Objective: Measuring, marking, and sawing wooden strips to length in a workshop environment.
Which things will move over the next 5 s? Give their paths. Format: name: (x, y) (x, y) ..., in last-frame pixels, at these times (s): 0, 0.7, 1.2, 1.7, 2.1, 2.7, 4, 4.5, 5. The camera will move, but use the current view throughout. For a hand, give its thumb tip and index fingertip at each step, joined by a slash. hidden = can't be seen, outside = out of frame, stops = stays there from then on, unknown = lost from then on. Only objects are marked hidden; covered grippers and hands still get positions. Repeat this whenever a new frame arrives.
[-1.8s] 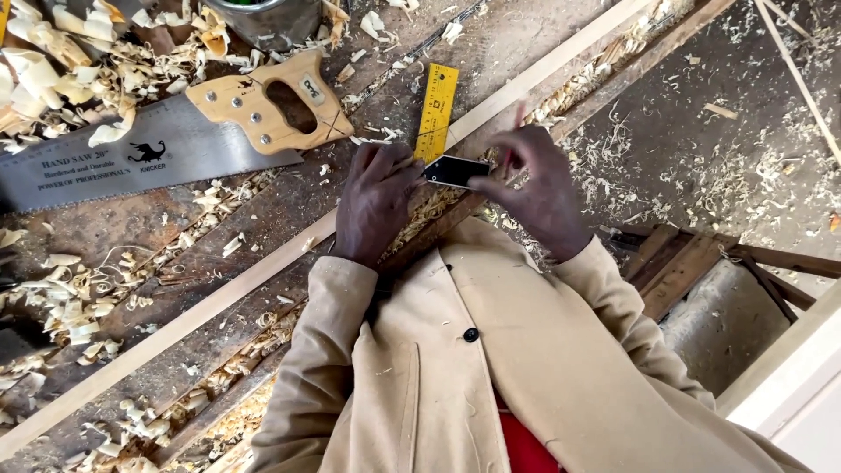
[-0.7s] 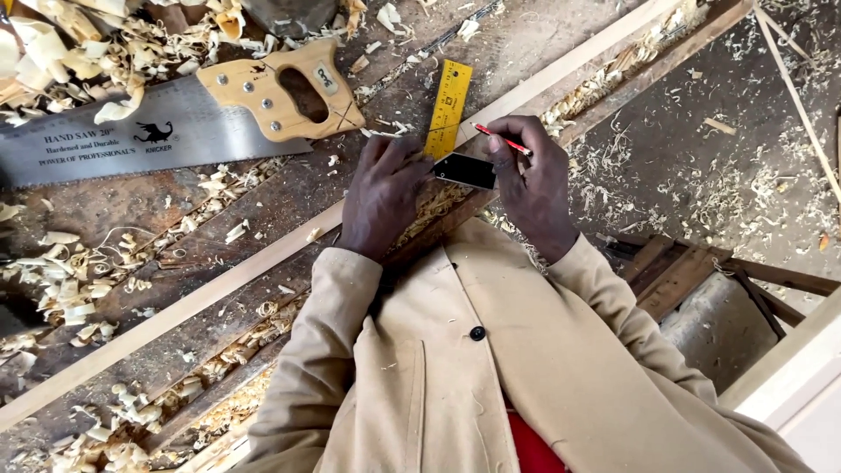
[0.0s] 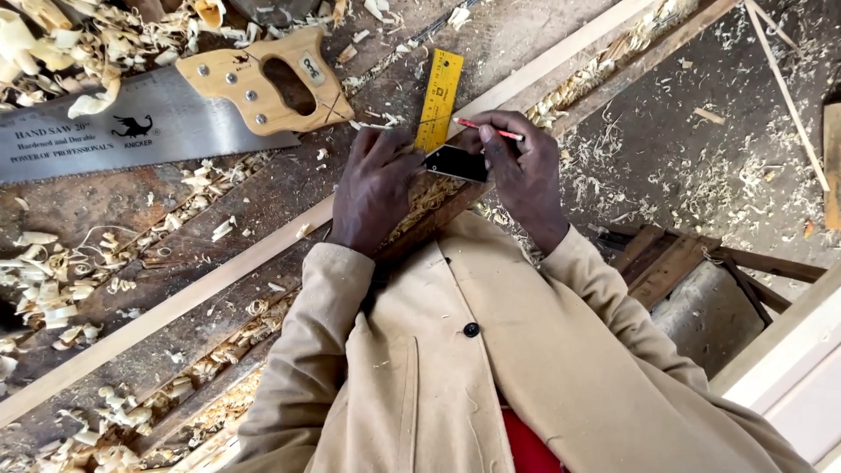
small yellow try square with black handle: (442, 126) (442, 128) (444, 126) outside outside stops
red pencil: (489, 129) (485, 127) (447, 62) outside outside outside hidden hidden hidden
hand saw with wooden handle: (164, 116) (164, 116) (164, 116) (164, 116) (162, 118) (731, 79) (554, 231) (572, 191) (579, 175)
left hand: (429, 165)/(421, 159) (428, 171)/(418, 163) (427, 173)/(420, 164) (422, 179)/(406, 160) (401, 181)/(404, 178) (488, 130)/(489, 119) (532, 105)/(569, 74) (529, 94)/(558, 90) (514, 105)/(542, 98)
right hand: (483, 130)/(472, 127) (477, 123)/(464, 131) (441, 189)/(449, 149) (381, 37)/outside (310, 103)/(333, 18) (829, 305)/(819, 232) (593, 355)/(589, 325) (604, 311)/(599, 285) (603, 288)/(604, 263)

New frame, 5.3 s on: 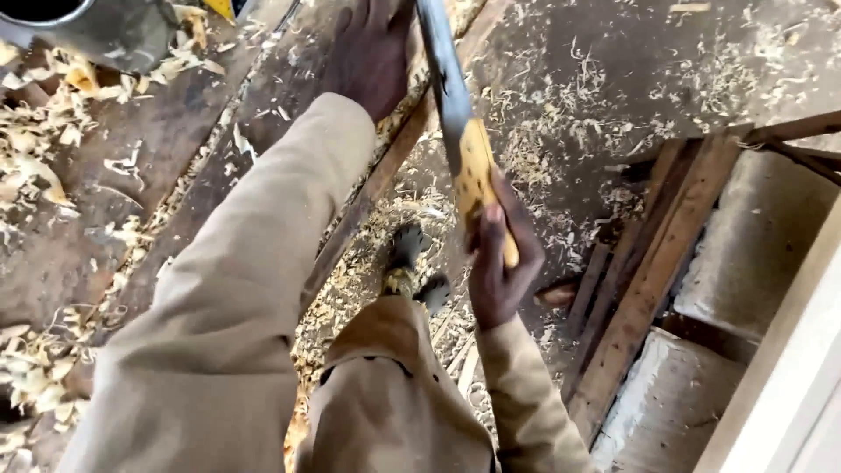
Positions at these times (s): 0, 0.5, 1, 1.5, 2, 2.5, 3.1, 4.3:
hand saw with wooden handle: (456, 112) (449, 87) (444, 81) (434, 89) (426, 126) (430, 165) (412, 115) (415, 57)
left hand: (391, 48)/outside (387, 44)/outside (377, 22)/outside (385, 46)/(386, 26) (384, 58)/(398, 55) (379, 67)/(393, 55) (390, 56)/(394, 42) (378, 50)/(387, 22)
right hand: (498, 215)/(497, 184) (498, 185)/(477, 164) (490, 177)/(486, 140) (477, 201)/(472, 168) (459, 236)/(466, 228) (464, 288)/(468, 280) (450, 220)/(463, 204) (463, 152)/(458, 111)

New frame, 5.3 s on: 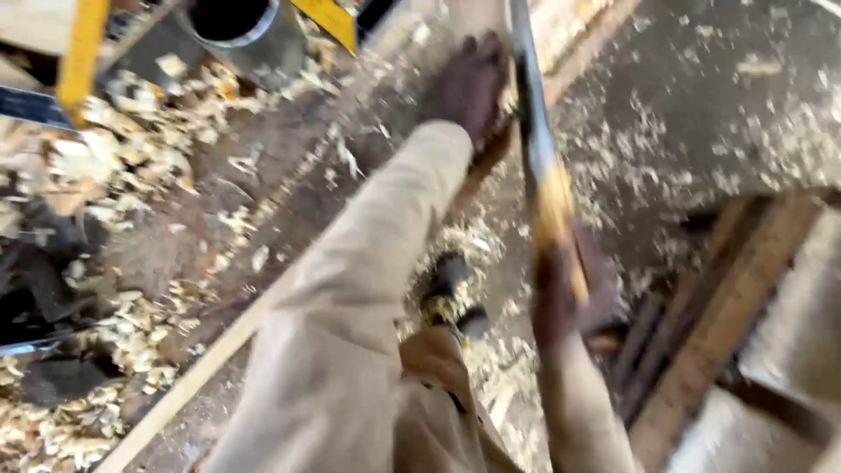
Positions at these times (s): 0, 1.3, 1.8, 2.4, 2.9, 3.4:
hand saw with wooden handle: (539, 138) (531, 110) (528, 68) (530, 92) (537, 126) (542, 144)
left hand: (486, 72)/(500, 55) (484, 69)/(493, 52) (483, 77)/(487, 75) (481, 49)/(488, 19) (483, 53)/(490, 35) (485, 50)/(489, 35)
right hand: (566, 244)/(568, 224) (555, 231)/(554, 196) (561, 187)/(560, 154) (555, 214)/(558, 180) (564, 248)/(564, 211) (572, 277)/(567, 246)

